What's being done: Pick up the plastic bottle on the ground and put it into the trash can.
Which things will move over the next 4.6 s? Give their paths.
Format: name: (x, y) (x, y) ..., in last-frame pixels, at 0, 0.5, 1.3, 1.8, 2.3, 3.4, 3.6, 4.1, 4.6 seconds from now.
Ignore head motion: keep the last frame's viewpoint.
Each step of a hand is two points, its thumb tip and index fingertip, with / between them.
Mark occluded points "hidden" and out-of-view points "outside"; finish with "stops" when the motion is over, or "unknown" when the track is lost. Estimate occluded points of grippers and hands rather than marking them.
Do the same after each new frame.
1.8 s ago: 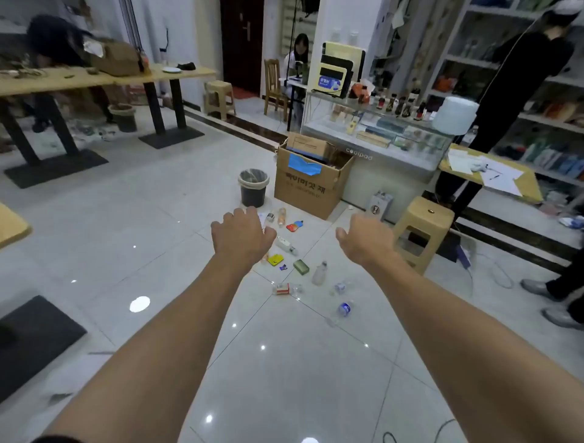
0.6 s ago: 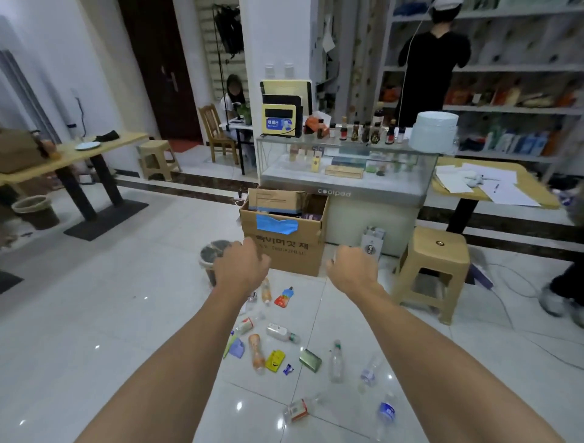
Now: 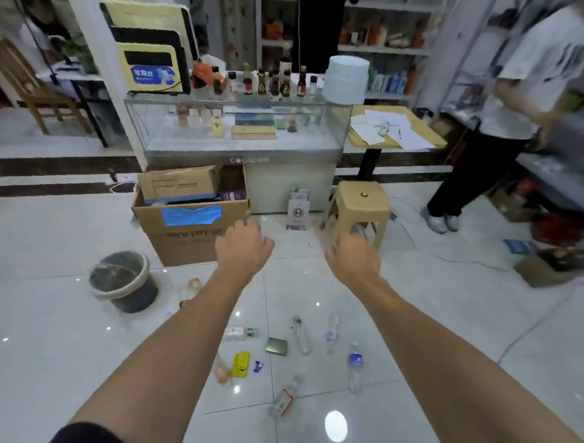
clear plastic bottle with pale label: (333, 331) (333, 331) (333, 331) (338, 323) (332, 335) (214, 202) (153, 179) (18, 226) outside
water bottle with blue label: (355, 367) (355, 367) (355, 367) (355, 367) (356, 363) (251, 212) (209, 184) (121, 203) outside
left hand: (265, 234)/(254, 227) (330, 243)/(320, 239) (330, 331)/(323, 322) (341, 338)/(332, 320) (333, 350)/(325, 330) (220, 225)/(199, 204) (161, 209)/(130, 183) (43, 264)/outside outside
right hand: (334, 243)/(341, 243) (411, 260)/(415, 259) (356, 345)/(366, 334) (351, 366)/(365, 352) (350, 370)/(365, 356) (241, 226)/(261, 205) (200, 198)/(220, 173) (114, 222)/(132, 185) outside/(5, 220)

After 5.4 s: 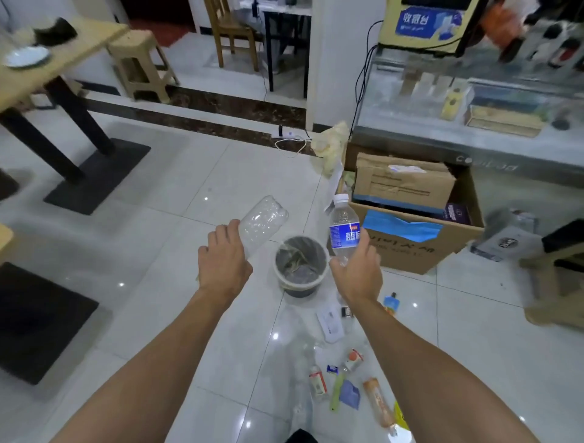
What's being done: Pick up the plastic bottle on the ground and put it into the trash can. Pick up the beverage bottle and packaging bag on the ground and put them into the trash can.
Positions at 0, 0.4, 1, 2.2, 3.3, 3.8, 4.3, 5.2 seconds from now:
clear plastic bottle with pale label: (260, 226) (278, 199) (287, 231) (297, 274) (299, 276) (299, 276) (299, 276) hidden
water bottle with blue label: (345, 239) (348, 214) (317, 235) (308, 258) (295, 265) stops
clear bottle with red and yellow label: (317, 379) (317, 379) (317, 379) (317, 379) (317, 379) (317, 379) (317, 379) (328, 373)
left hand: (240, 263)/(234, 225) (251, 220)/(254, 189) (263, 227)/(267, 209) (295, 251)/(297, 250) (291, 253)/(289, 247) (315, 256)/(314, 249) (351, 312)/(351, 301) (338, 376)/(326, 360)
right hand: (334, 257)/(364, 230) (335, 230)/(366, 209) (305, 240)/(329, 229) (302, 261)/(314, 255) (320, 264)/(326, 260) (344, 282)/(354, 280) (389, 357)/(398, 351) (353, 354)/(365, 349)

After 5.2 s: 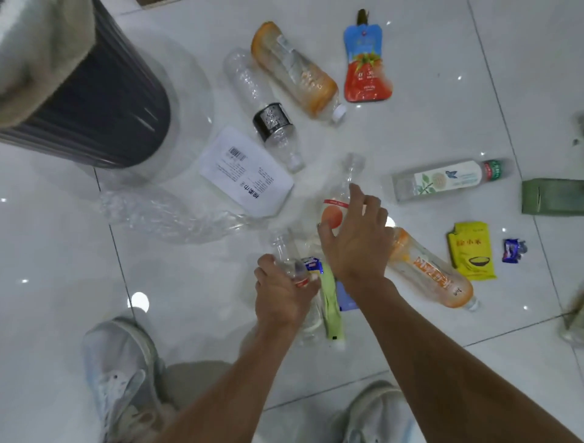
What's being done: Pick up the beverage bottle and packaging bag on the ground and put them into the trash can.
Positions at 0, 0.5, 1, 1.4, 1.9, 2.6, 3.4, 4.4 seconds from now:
clear bottle with red and yellow label: (296, 279) (293, 231) (297, 119) outside outside (35, 61) hidden hidden
clear bottle with white and red fruit label: (338, 203) (334, 203) (365, 119) (365, 23) outside outside outside hidden
left hand: (320, 277)/(277, 260) (307, 252)/(281, 204) (301, 147)/(278, 88) (249, 13)/outside outside (38, 65)/(34, 37) outside (349, 130)/(347, 103)
right hand: (332, 216)/(355, 185) (328, 206)/(362, 182) (346, 143)/(403, 97) (331, 56)/outside outside outside outside (513, 132)/(537, 103)

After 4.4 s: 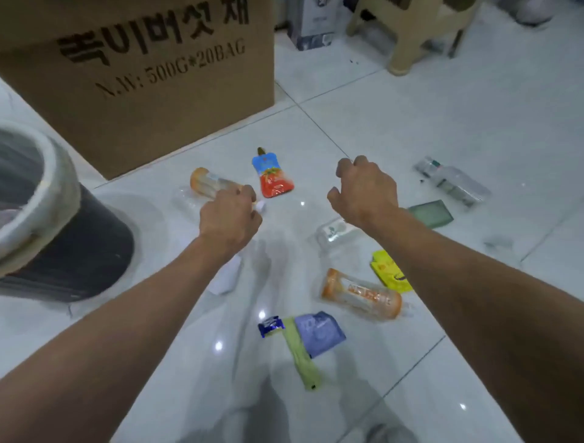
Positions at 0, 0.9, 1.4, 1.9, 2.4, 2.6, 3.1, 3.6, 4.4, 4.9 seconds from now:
orange-labelled beverage bottle: (363, 295) (365, 299) (325, 280) (279, 234) (51, 143) outside outside outside stops
yellow snack packet: (391, 271) (391, 271) (384, 263) (355, 205) (217, 148) (170, 142) (110, 137) outside hidden hidden
left hand: (254, 209)/(250, 196) (360, 308)/(363, 282) (326, 292)/(328, 263) (284, 250)/(279, 212) (82, 173)/(53, 117) outside (0, 208)/outside outside (64, 154)/(53, 147) (211, 247)/(197, 230)
right hand: (335, 183)/(342, 168) (400, 258)/(406, 246) (379, 276)/(399, 257) (344, 215)/(368, 195) (232, 162)/(237, 136) (193, 155)/(191, 128) (148, 140)/(133, 120) outside (153, 158)/(157, 148) (286, 216)/(291, 200)

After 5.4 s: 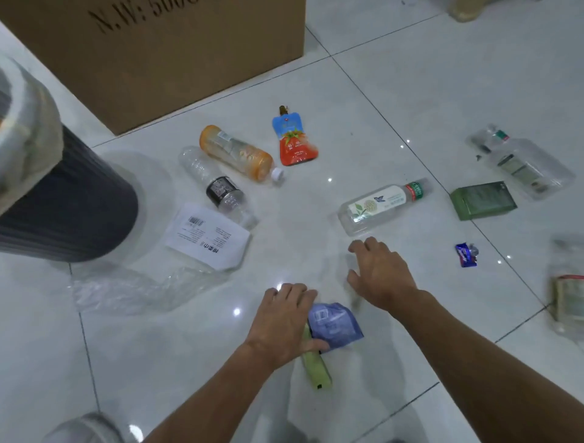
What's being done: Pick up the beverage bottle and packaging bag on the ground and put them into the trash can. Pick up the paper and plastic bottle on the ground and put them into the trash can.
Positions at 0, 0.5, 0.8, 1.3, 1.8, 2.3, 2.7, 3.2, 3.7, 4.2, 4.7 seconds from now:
small blue candy wrapper: (281, 309) (285, 307) (280, 303) (272, 255) (62, 88) outside hidden hidden hidden hidden hidden
lavender packaging pouch: (335, 325) (323, 326) (326, 324) (317, 233) (199, 95) outside outside hidden hidden hidden hidden
white printed paper: (207, 237) (207, 237) (207, 237) (207, 237) (207, 237) (207, 237) (207, 237) (207, 237) (207, 237) (207, 237) (197, 248)
left hand: (326, 343)/(313, 291) (269, 309)/(276, 296) (273, 310)/(274, 295) (268, 259)/(270, 246) (69, 88)/(74, 75) outside outside outside (130, 198)/(129, 181) (204, 264)/(213, 208) (160, 250)/(178, 232)
right hand: (348, 267)/(351, 245) (323, 333)/(324, 298) (330, 327)/(332, 304) (326, 237)/(325, 224) (204, 95)/(210, 92) outside outside outside (235, 167)/(245, 148) (252, 204)/(266, 184) (210, 208)/(229, 168)

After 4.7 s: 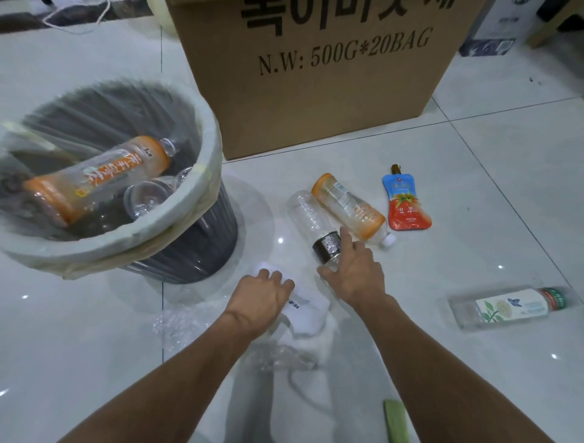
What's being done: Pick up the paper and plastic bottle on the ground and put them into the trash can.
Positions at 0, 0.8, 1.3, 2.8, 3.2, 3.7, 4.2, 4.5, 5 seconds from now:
white printed paper: (294, 301) (371, 156) (133, 68) (85, 164) (85, 164) (85, 164) (85, 164) (85, 164) hidden
clear bottle with black label: (323, 237) (408, 174) (364, 87) hidden (151, 139) (151, 139) (151, 139) (151, 139) hidden
transparent plastic wrapper: (242, 347) (242, 347) (242, 347) (242, 347) (242, 347) (242, 347) (243, 367) (306, 369) (431, 354)
left hand: (261, 297)/(280, 280) (302, 146)/(340, 119) (64, 88)/(70, 22) (151, 133)/(147, 122) (301, 241)/(307, 219) (290, 377)/(258, 315) (240, 359)/(197, 326) (288, 331)/(286, 307) (404, 313)/(397, 297)
right hand: (320, 264)/(346, 226) (402, 214)/(431, 177) (361, 140)/(396, 87) (190, 119)/(216, 104) (385, 230)/(397, 210) (373, 310)/(379, 284) (381, 309)/(384, 287) (395, 313)/(397, 290) (509, 329)/(525, 267)

